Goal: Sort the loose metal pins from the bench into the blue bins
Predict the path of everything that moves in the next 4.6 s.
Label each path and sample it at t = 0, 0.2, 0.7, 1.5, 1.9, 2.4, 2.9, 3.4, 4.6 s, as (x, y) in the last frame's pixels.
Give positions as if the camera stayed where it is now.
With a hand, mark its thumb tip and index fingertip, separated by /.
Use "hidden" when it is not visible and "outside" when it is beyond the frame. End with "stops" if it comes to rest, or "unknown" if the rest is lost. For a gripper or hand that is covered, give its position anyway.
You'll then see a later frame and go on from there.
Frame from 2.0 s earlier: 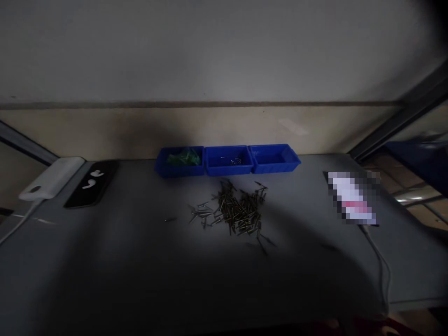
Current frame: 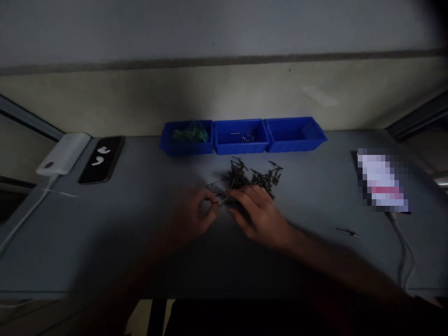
small metal pin: (221, 203) (228, 202) (233, 214) (234, 216) (234, 216) (282, 129) hidden hidden hidden
left hand: (213, 206)/(214, 204) (225, 202)/(226, 202) (227, 207)/(228, 210) (227, 213)/(230, 206) (227, 214)/(231, 215) (198, 190)/(204, 183) (205, 189)/(210, 181) (221, 199)/(218, 209) (206, 185)/(207, 186)
right hand: (236, 212)/(229, 195) (240, 207)/(233, 202) (239, 214)/(233, 209) (239, 215)/(241, 217) (240, 220)/(237, 214) (296, 141)/(291, 140) (238, 195)/(240, 183) (234, 214)/(228, 209) (251, 172)/(252, 160)

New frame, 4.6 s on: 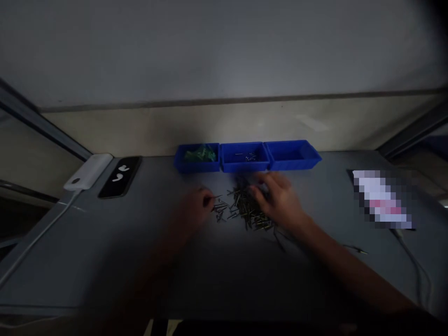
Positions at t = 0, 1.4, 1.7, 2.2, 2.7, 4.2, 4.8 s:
small metal pin: hidden (234, 218) (236, 219) (260, 150) hidden hidden hidden
left hand: (213, 200)/(214, 201) (232, 216)/(233, 221) (227, 214)/(226, 221) (220, 204)/(223, 200) (226, 190)/(226, 189) (235, 203)/(234, 203) (236, 206)/(234, 210)
right hand: (255, 187)/(255, 177) (241, 221)/(242, 219) (238, 225)/(240, 221) (267, 160)/(270, 148) (245, 203)/(241, 194) (245, 205)/(243, 201) (246, 211)/(242, 208)

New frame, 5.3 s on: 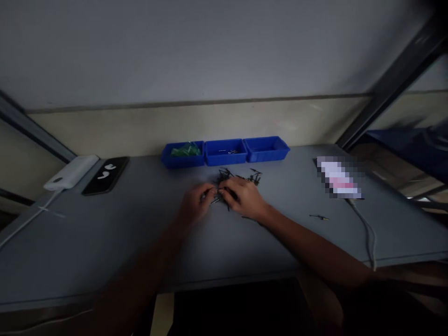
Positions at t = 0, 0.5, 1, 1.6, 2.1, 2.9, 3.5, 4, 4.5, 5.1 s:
left hand: (214, 190)/(215, 195) (212, 196)/(214, 189) (202, 191)/(207, 188) (202, 192)/(203, 193) (213, 191)/(214, 194) (213, 191)/(213, 194) (212, 190)/(214, 189) (198, 191)/(204, 189) (198, 193)/(197, 193) (207, 190)/(205, 189)
right hand: (223, 192)/(220, 189) (232, 180)/(234, 187) (250, 151)/(250, 151) (228, 182)/(227, 179) (222, 194)/(217, 193) (221, 194)/(219, 192) (224, 190)/(223, 186) (242, 141)/(246, 135) (222, 182)/(224, 178) (211, 199)/(210, 190)

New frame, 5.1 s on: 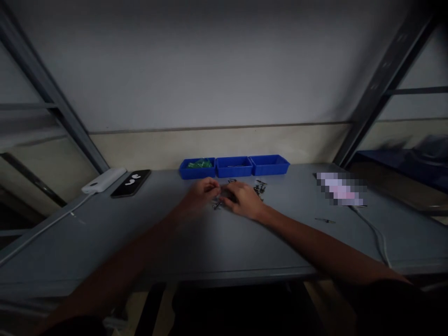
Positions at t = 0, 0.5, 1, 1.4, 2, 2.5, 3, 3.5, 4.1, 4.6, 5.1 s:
small metal pin: hidden hidden hidden hidden hidden hidden hidden hidden hidden (223, 195) (233, 171)
left hand: (220, 190)/(218, 190) (212, 198)/(212, 198) (221, 186)/(223, 185) (221, 186)/(220, 192) (221, 189)/(221, 189) (223, 192)/(223, 190) (219, 192)/(220, 196) (210, 197)/(210, 200) (223, 197)/(222, 202) (221, 196)/(222, 196) (221, 194)/(219, 194)
right hand: (223, 198)/(222, 192) (233, 187)/(232, 188) (224, 197)/(224, 189) (227, 190)/(225, 190) (227, 191)/(223, 187) (228, 188)/(228, 191) (232, 185)/(231, 187) (231, 181)/(232, 171) (228, 197)/(228, 199) (226, 196)/(226, 194) (242, 174)/(239, 173)

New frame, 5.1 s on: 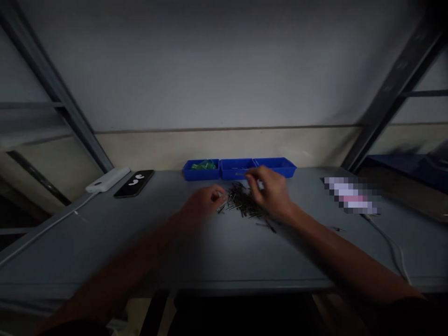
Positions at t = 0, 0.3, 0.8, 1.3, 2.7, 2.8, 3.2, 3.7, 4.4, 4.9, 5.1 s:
long dark metal pin: (335, 229) (335, 229) (335, 229) (335, 229) (335, 229) (335, 229) (335, 229) (290, 218) (235, 204) (236, 202) (238, 200)
small metal pin: (241, 175) (246, 149) hidden hidden hidden hidden hidden hidden hidden hidden hidden
small metal pin: hidden hidden hidden (226, 197) (244, 168) (268, 138) hidden hidden hidden hidden hidden
left hand: (226, 197)/(225, 197) (222, 211)/(219, 206) (220, 197)/(228, 194) (227, 191)/(225, 189) (223, 197)/(224, 195) (219, 204)/(220, 201) (217, 207)/(217, 210) (219, 206)/(220, 209) (232, 207)/(232, 205) (230, 203)/(228, 209) (231, 204)/(232, 205)
right hand: (250, 178)/(246, 176) (253, 150)/(261, 141) (232, 197)/(230, 191) (229, 203)/(227, 197) (254, 173)/(249, 171) (274, 145)/(270, 140) (282, 186)/(277, 181) (321, 219)/(311, 216) (243, 207)/(235, 206) (243, 203)/(241, 205) (244, 201)/(243, 205)

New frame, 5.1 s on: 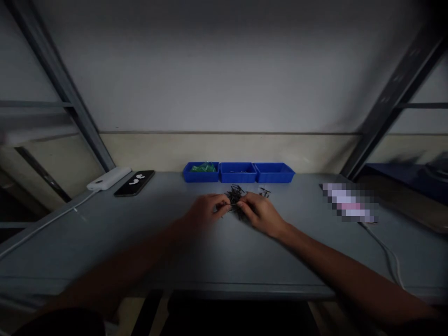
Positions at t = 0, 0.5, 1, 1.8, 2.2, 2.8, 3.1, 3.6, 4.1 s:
blue bin with green plastic bag: (202, 172) (202, 172) (199, 171) (191, 186) stops
blue bin with metal pins: (238, 172) (238, 172) (237, 172) (236, 187) stops
empty blue bin: (274, 173) (274, 173) (277, 172) (285, 188) (286, 192) stops
long dark metal pin: (234, 203) (242, 192) hidden hidden hidden hidden hidden hidden hidden
left hand: (228, 207)/(229, 208) (228, 205)/(230, 200) (229, 182)/(226, 164) (220, 194)/(221, 180) (221, 197)/(220, 178) (194, 209)/(195, 209) (196, 209)/(198, 207) (191, 208)/(192, 210) (175, 208)/(178, 205)
right hand: (241, 204)/(240, 208) (252, 195)/(251, 195) (246, 173)/(251, 161) (245, 196)/(251, 190) (246, 198)/(250, 180) (261, 181)/(259, 179) (261, 181)/(259, 178) (259, 185)/(255, 181) (257, 188)/(253, 184)

